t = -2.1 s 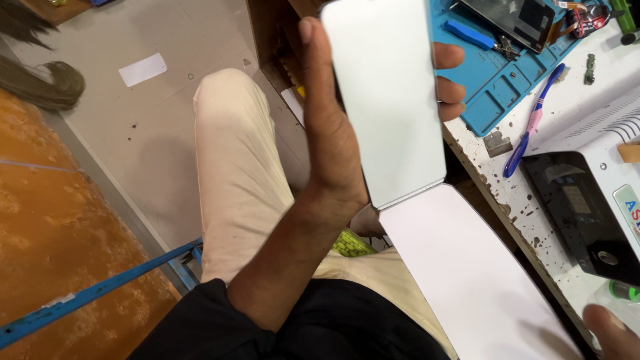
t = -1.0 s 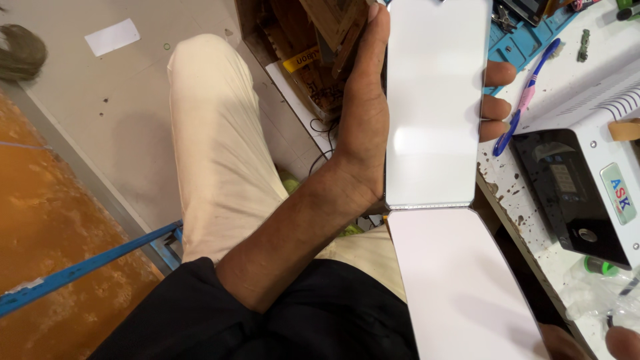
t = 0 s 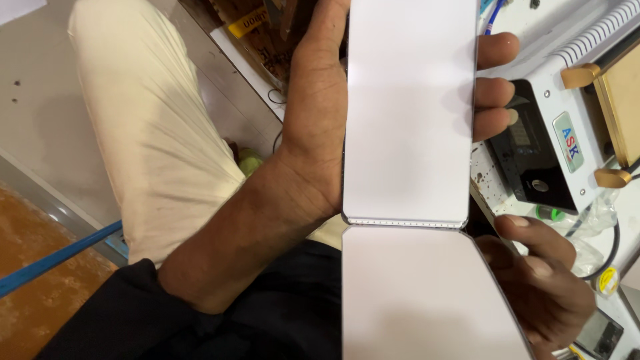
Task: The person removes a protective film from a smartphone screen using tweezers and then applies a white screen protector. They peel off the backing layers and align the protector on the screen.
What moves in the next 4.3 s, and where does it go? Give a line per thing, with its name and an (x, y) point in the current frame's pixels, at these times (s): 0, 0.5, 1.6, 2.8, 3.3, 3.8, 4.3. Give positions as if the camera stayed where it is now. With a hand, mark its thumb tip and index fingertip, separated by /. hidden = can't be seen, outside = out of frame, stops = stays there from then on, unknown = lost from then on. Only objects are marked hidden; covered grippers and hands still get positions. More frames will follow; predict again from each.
smartphone screen panel with attached white film layers: (410, 110) (415, 112) (427, 92) (491, 172) (479, 126) (456, 105) (421, 87)
left hand: outside/(466, 30) outside/(475, 25) outside/(486, 34) (519, 54)/(576, 140) (493, 30)/(536, 140) outside/(519, 76) outside/(481, 67)
right hand: (513, 310)/(532, 259) (459, 248)/(480, 219) (487, 273)/(495, 220) (532, 189)/outside (588, 210)/(583, 187) (520, 304)/(510, 282) (459, 332)/(459, 319)

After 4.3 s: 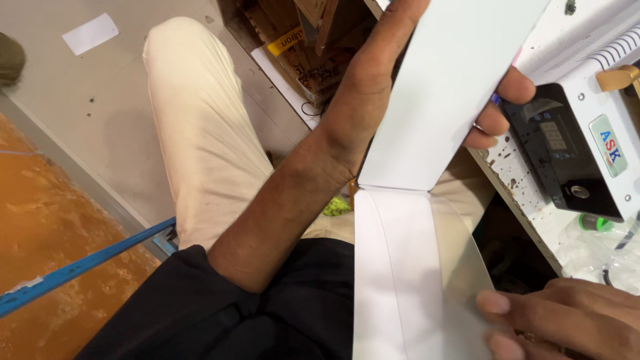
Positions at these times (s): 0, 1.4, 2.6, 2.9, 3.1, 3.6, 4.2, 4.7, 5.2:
smartphone screen panel with attached white film layers: (450, 85) (411, 54) (418, 67) (431, 77) (437, 85) (441, 99) (504, 182) (508, 181) (510, 174)
metal tweezers: hidden hidden (483, 276) (482, 287) (484, 293) (470, 288) (628, 207) (620, 198) (629, 212)
left hand: outside/(509, 63) outside outside/(484, 4) outside/(493, 15) outside/(490, 22) outside/(512, 29) (497, 85)/(583, 142) (529, 89)/(581, 153) (536, 94)/(570, 154)
right hand: (494, 327)/(493, 315) (452, 334)/(441, 312) (465, 284)/(416, 234) (418, 278)/(419, 257) (417, 285)/(419, 261) (450, 281)/(413, 247) (583, 163)/(634, 122) (580, 158)/(637, 133) (593, 159)/(638, 148)

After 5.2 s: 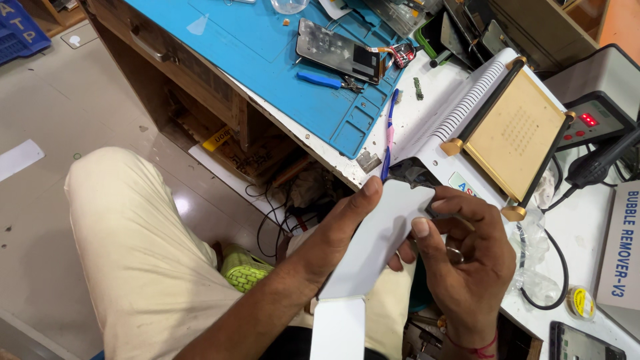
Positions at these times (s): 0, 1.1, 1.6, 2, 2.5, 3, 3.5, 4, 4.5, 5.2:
smartphone screen panel with attached white film layers: (378, 238) (373, 243) (360, 201) (346, 187) (335, 189) (337, 188) (341, 187) (355, 192) (364, 198) (357, 194)
metal tweezers: (452, 252) (434, 266) (423, 312) outside outside (307, 357) (314, 355) (394, 267) (380, 255) (359, 257)
left hand: (369, 186)/(417, 212) (383, 192)/(408, 224) (348, 154)/(397, 184) (326, 139)/(381, 162) (316, 147)/(363, 159) (313, 143)/(366, 156) (317, 145)/(369, 157) (330, 152)/(386, 174) (342, 165)/(390, 191) (332, 157)/(386, 186)
right hand: (423, 218)/(445, 207) (400, 218)/(420, 201) (387, 253)/(402, 247) (342, 319)/(344, 311) (303, 340)/(296, 333) (303, 340)/(292, 332) (293, 351)/(294, 322) (374, 264)/(358, 240) (350, 248)/(360, 262) (342, 260)/(338, 253)

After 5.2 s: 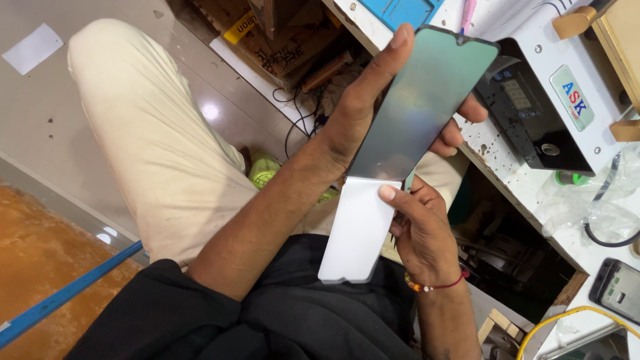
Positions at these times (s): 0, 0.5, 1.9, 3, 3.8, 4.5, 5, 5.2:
smartphone screen panel with attached white film layers: (420, 105) (408, 96) (372, 139) (380, 148) (422, 150) (431, 140) (389, 143) (381, 140)
metal tweezers: (409, 188) (417, 177) (470, 150) (500, 184) (508, 204) (499, 185) (536, 131) (480, 123)
left hand: (395, 39)/(468, 91) (369, 22)/(453, 62) (339, 70)/(420, 104) (351, 112)/(431, 111) (401, 155)/(455, 117) (408, 153)/(458, 121) (345, 60)/(446, 99) (340, 54)/(435, 87)
right hand: (388, 189)/(382, 181) (386, 196)/(385, 190) (431, 121)/(449, 99) (464, 114)/(473, 100) (475, 130)/(493, 117) (486, 135)/(488, 135) (461, 108)/(470, 95) (423, 120)/(441, 88)

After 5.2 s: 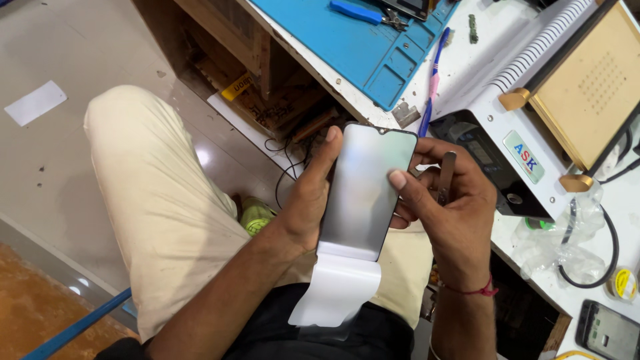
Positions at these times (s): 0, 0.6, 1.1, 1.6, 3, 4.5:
smartphone screen panel with attached white film layers: (365, 193) (364, 193) (359, 187) (365, 186) (344, 161) (307, 174)
metal tweezers: (445, 180) (410, 166) (403, 167) (419, 149) hidden (372, 83)
left hand: (330, 127)/(407, 150) (335, 130)/(402, 147) (331, 128)/(391, 141) (335, 131)/(394, 148) (312, 122)/(369, 139) (273, 146)/(324, 150)
right hand: (399, 177)/(412, 150) (391, 175)/(413, 135) (357, 197)/(417, 125) (381, 155)/(444, 103) (393, 107)/(400, 87) (336, 222)/(365, 190)

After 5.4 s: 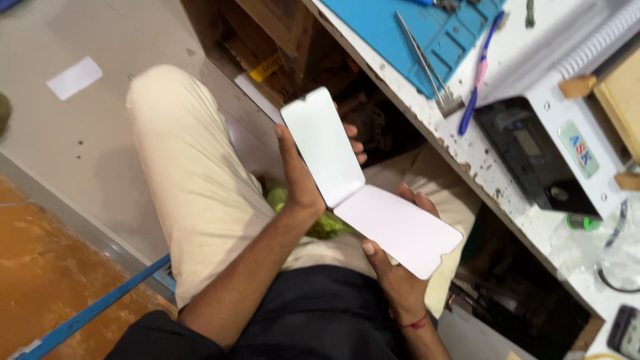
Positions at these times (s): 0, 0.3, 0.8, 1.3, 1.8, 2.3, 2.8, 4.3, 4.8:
smartphone screen panel with attached white film layers: (323, 148) (331, 147) (341, 153) (330, 145) (332, 144) (330, 144) (333, 147) (405, 191) (402, 193)
left hand: (276, 130)/(336, 108) (286, 130)/(342, 109) (315, 140)/(354, 119) (325, 151)/(340, 114) (331, 165)/(342, 116) (331, 164)/(340, 115) (299, 147)/(348, 121) (386, 153)/(426, 171) (387, 160)/(421, 177)
right hand: (362, 239)/(416, 194) (351, 223)/(412, 172) (352, 211)/(446, 172) (440, 228)/(446, 207) (436, 226)/(449, 205) (451, 226)/(431, 220) (454, 226)/(443, 207) (452, 220)/(461, 201) (421, 184)/(437, 157)

